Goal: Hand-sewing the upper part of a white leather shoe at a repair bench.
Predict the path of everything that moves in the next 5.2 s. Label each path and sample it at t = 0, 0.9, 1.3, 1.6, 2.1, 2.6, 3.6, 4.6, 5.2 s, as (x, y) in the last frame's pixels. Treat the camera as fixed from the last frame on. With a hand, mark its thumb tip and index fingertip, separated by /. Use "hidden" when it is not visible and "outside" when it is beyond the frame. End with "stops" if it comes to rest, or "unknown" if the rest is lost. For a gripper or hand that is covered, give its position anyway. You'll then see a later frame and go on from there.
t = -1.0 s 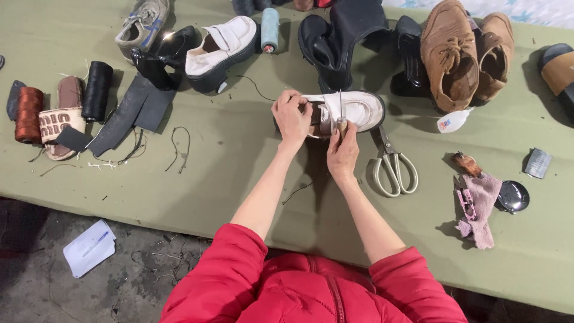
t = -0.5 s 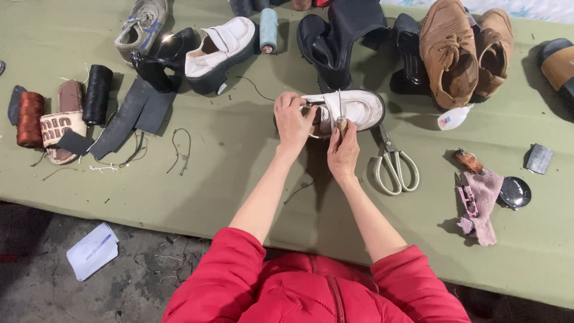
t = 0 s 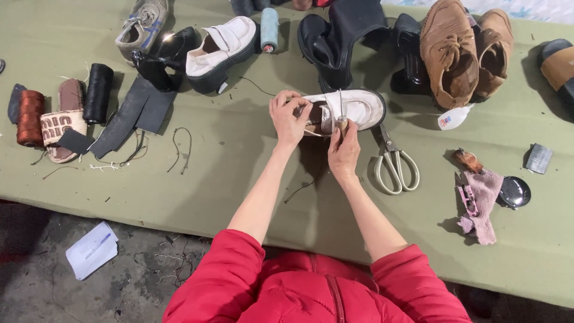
wooden-handled awl: (343, 119) (342, 119) (342, 120) (345, 119) (419, 141) (413, 145) stops
black sewing thread: (313, 179) (314, 176) (314, 175) (319, 169) (321, 163) (321, 157) (321, 156) (322, 154) (318, 157)
left hand: (311, 106)/(307, 106) (312, 108)/(308, 107) (311, 113)/(306, 112) (312, 114)/(308, 113) (310, 117)/(309, 113) (309, 119)/(309, 114) (306, 123)/(310, 117) (313, 120)/(311, 114) (313, 121)/(312, 116)
right hand: (338, 129)/(345, 118) (338, 129)/(345, 119) (338, 128)/(345, 119) (341, 128)/(347, 120) (377, 130)/(392, 109) (319, 115)/(319, 113) (319, 115)/(319, 113) (319, 108)/(319, 109) (315, 115)/(316, 110)

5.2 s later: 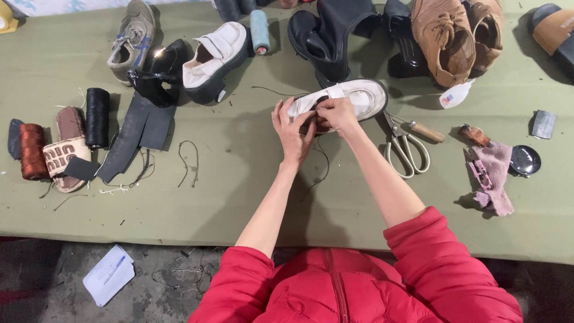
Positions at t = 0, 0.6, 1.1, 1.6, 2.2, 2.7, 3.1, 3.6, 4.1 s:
left hand: (314, 118)/(313, 113) (313, 124)/(316, 116) (310, 110)/(308, 109) (309, 108)/(307, 108) (309, 106)/(306, 107) (313, 101)/(305, 102) stops

